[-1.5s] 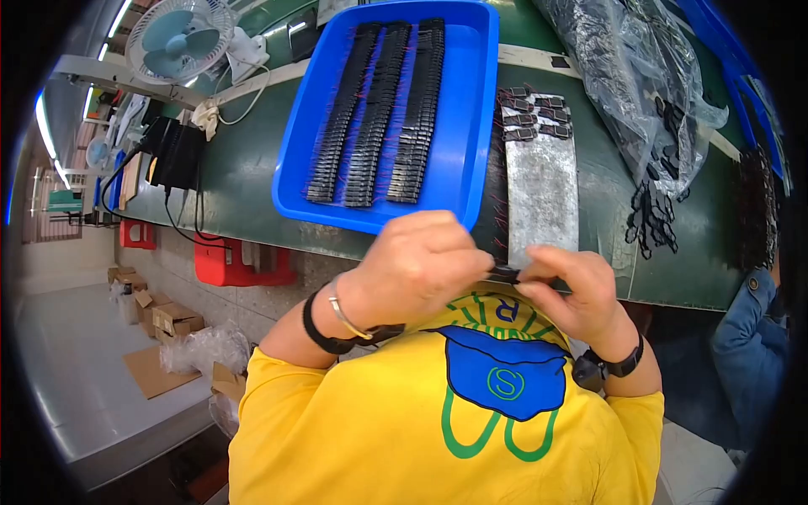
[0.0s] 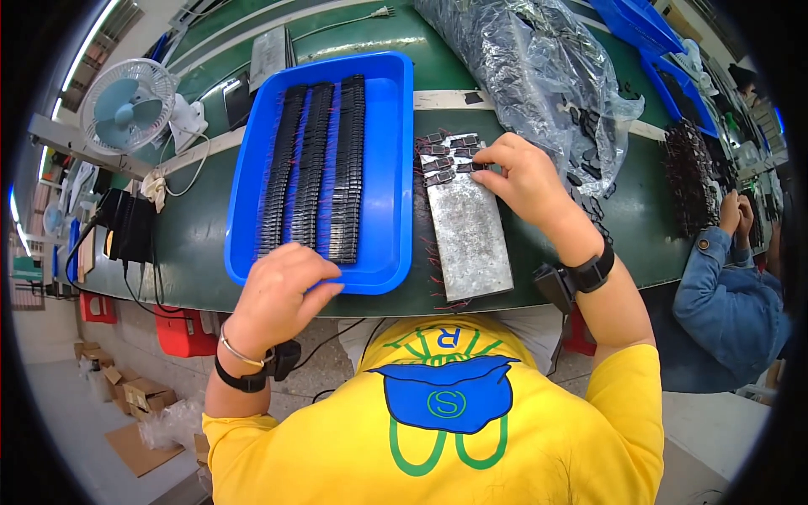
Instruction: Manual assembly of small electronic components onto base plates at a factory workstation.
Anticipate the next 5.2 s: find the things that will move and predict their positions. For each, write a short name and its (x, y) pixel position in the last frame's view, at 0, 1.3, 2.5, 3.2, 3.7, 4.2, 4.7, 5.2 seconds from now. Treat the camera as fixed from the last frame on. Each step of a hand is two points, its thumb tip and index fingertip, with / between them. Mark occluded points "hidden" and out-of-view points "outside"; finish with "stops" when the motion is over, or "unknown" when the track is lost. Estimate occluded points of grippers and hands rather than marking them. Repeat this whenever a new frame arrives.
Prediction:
small black speaker with red wires: (468, 168) (486, 278) (469, 280) (469, 287) (478, 296) (463, 300) (469, 290) (474, 279)
left hand: (333, 288)/(331, 278) (455, 277)/(456, 264) (457, 291)/(458, 270) (447, 274)/(450, 280) (447, 276)/(447, 281) (432, 280)/(432, 285) unknown
right hand: (482, 173)/(482, 158) (477, 291)/(484, 265) (479, 296)/(482, 282) (486, 310)/(479, 286) (484, 308)/(499, 281) (557, 227)/(566, 218) (563, 244)/(569, 227) (556, 244)/(567, 229)

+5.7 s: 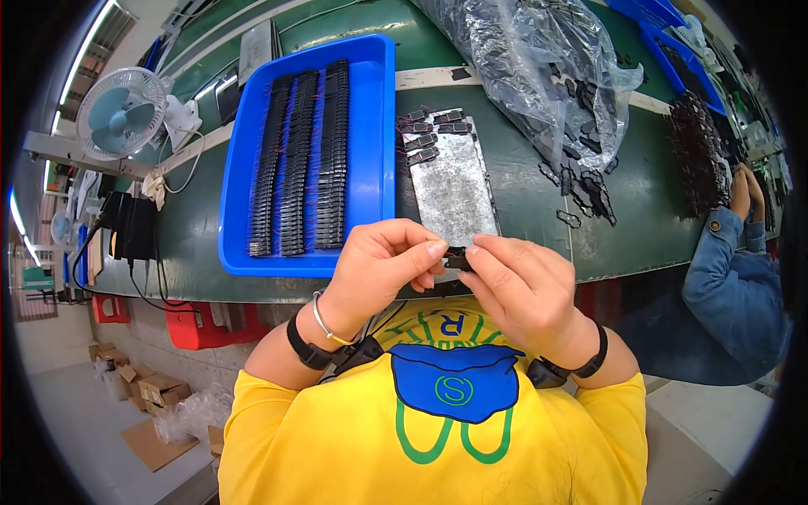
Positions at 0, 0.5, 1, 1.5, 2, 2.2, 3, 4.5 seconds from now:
small black speaker with red wires: (456, 259) (455, 259) (455, 259) (457, 261) (450, 259) (449, 258) (441, 274) (454, 280)
flat black plastic cover: (461, 260) (457, 258) (456, 257) (457, 260) (450, 258) (449, 257) (441, 273) (454, 280)
left hand: (434, 243)/(441, 247) (432, 246)/(443, 250) (433, 255)/(443, 253) (434, 271)/(434, 257) (431, 266)/(430, 250) (426, 263)/(426, 249) (423, 276)/(422, 263) (441, 283)/(437, 270)

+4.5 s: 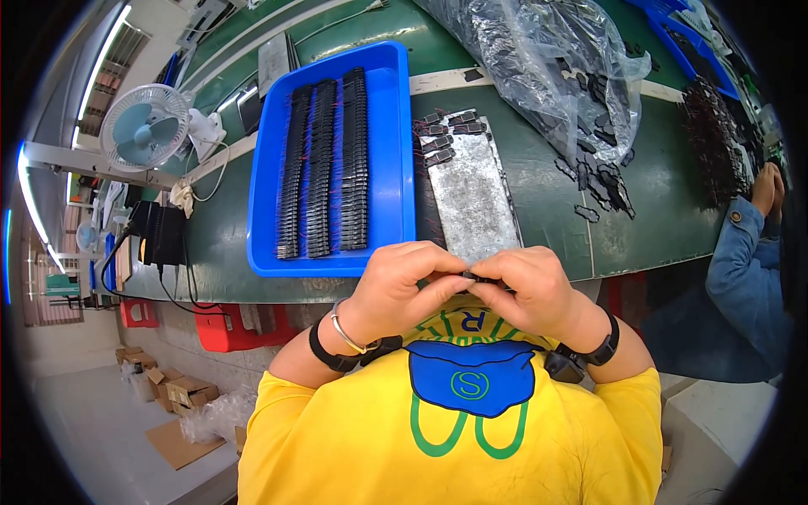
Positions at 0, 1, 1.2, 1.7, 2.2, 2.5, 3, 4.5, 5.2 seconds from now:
small black speaker with red wires: (471, 275) (476, 272) (479, 280) (464, 267) (459, 286) (358, 239) (354, 249) (356, 253) hidden
flat black plastic cover: (471, 275) (476, 272) (479, 280) (464, 267) (459, 286) (358, 239) (354, 249) (356, 253) hidden
left hand: (457, 278)/(454, 266) (453, 286)/(458, 271) (455, 290)/(460, 276) (461, 280)/(465, 267) (435, 292)/(436, 281) (351, 248)/(350, 239) (345, 255)/(347, 249) (336, 255)/(333, 248) (334, 260)/(336, 254)
right hand: (471, 289)/(476, 275) (467, 290)/(473, 274) (469, 293)/(478, 280) (465, 275)/(473, 264) (482, 282)/(472, 267) (552, 252)/(558, 201) (585, 245)/(601, 214) (601, 238)/(606, 215) (603, 226)/(607, 211)

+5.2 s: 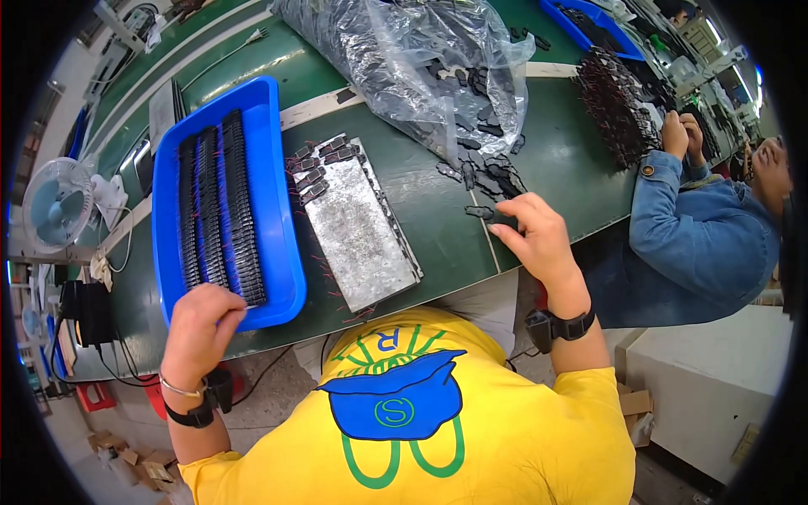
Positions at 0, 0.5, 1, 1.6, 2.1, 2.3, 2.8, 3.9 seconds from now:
small black speaker with red wires: (342, 154) (341, 154) (357, 153) (365, 280) (374, 285) (376, 282) (365, 291) (361, 289)
left hand: (243, 315)/(243, 309) (336, 321)/(334, 319) (333, 321)/(331, 317) (351, 286)/(348, 265) (358, 285)/(355, 271) (355, 283)/(352, 271) (362, 296)/(354, 288) (352, 287)/(356, 286)
right hand: (505, 221)/(507, 205) (368, 160)/(370, 139) (368, 163)/(370, 145) (375, 295)/(371, 269) (383, 296)/(377, 274) (384, 293)/(377, 270) (383, 300)/(369, 280) (394, 301)/(376, 285)

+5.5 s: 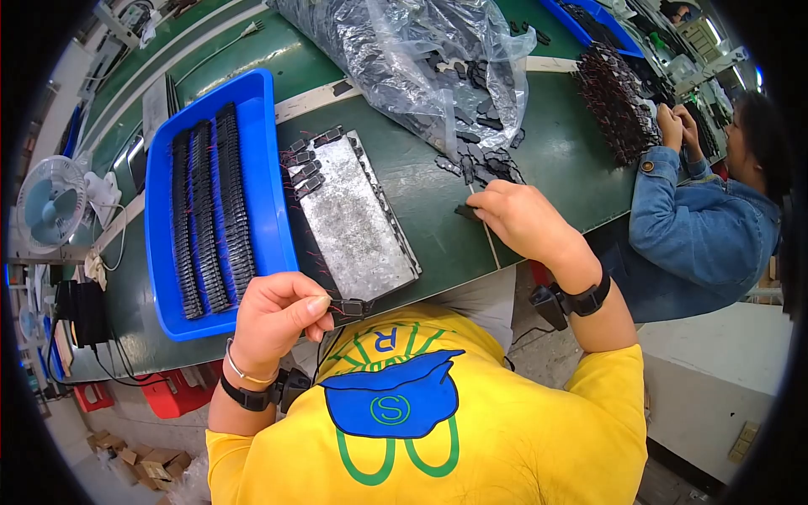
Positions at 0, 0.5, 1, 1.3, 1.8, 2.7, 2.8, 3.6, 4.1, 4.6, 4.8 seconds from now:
small black speaker with red wires: hidden (355, 307) (369, 293) (373, 287) (371, 291) (377, 296) (376, 297) (370, 309) (368, 309) (364, 312) (366, 316)
flat black plastic cover: (468, 212) (470, 215) (472, 227) (394, 291) (367, 293) (370, 298) (370, 300) (363, 312) (365, 311) (361, 316) (362, 319)
right hand: (481, 215)/(476, 205) (476, 220)/(476, 204) (476, 238)/(477, 217) (415, 293)/(404, 273) (394, 297)/(381, 280) (400, 303)/(386, 284) (400, 303)/(386, 284) (395, 309)/(379, 301) (382, 320)/(374, 292) (379, 324)/(377, 309) (376, 326)/(377, 312)

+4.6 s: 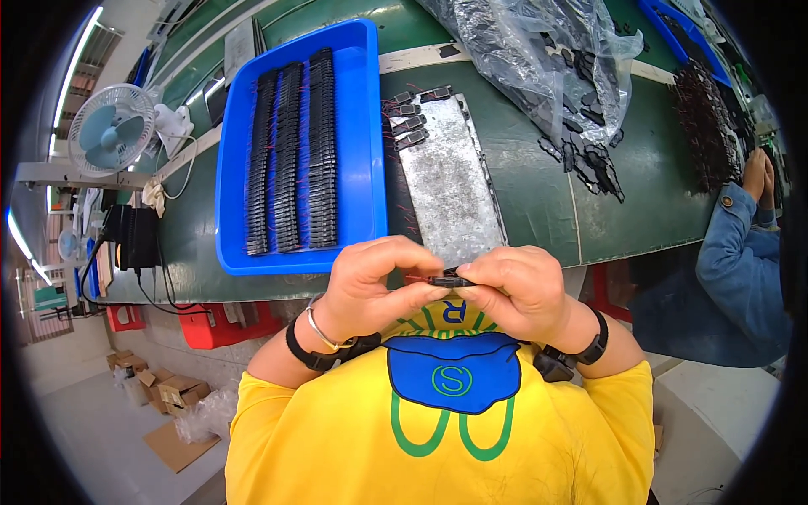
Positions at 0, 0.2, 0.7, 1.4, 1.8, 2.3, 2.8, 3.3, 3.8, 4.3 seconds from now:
small black speaker with red wires: (451, 279) (452, 284) (452, 276) (460, 275) (439, 252) (458, 279) (454, 291) (453, 294) (285, 252) (295, 253)
flat black plastic cover: (451, 282) (452, 285) (452, 276) (460, 275) (439, 252) (458, 279) (454, 291) (453, 294) (285, 252) (295, 253)
left hand: (440, 293)/(434, 277) (443, 295)/(439, 279) (439, 288)/(436, 275) (442, 282)/(447, 259) (412, 235)/(417, 234) (444, 280)/(440, 228) (453, 298)/(464, 257) (425, 303)/(431, 292) (282, 257)/(277, 250) (284, 259)/(283, 251)
right hand: (462, 294)/(465, 278) (459, 295)/(464, 281) (458, 284)/(458, 267) (464, 288)/(451, 269) (462, 285)/(445, 245) (458, 289)/(445, 271) (454, 301)/(449, 289) (465, 298)/(454, 293) (520, 273)/(516, 245) (558, 246)/(563, 226)

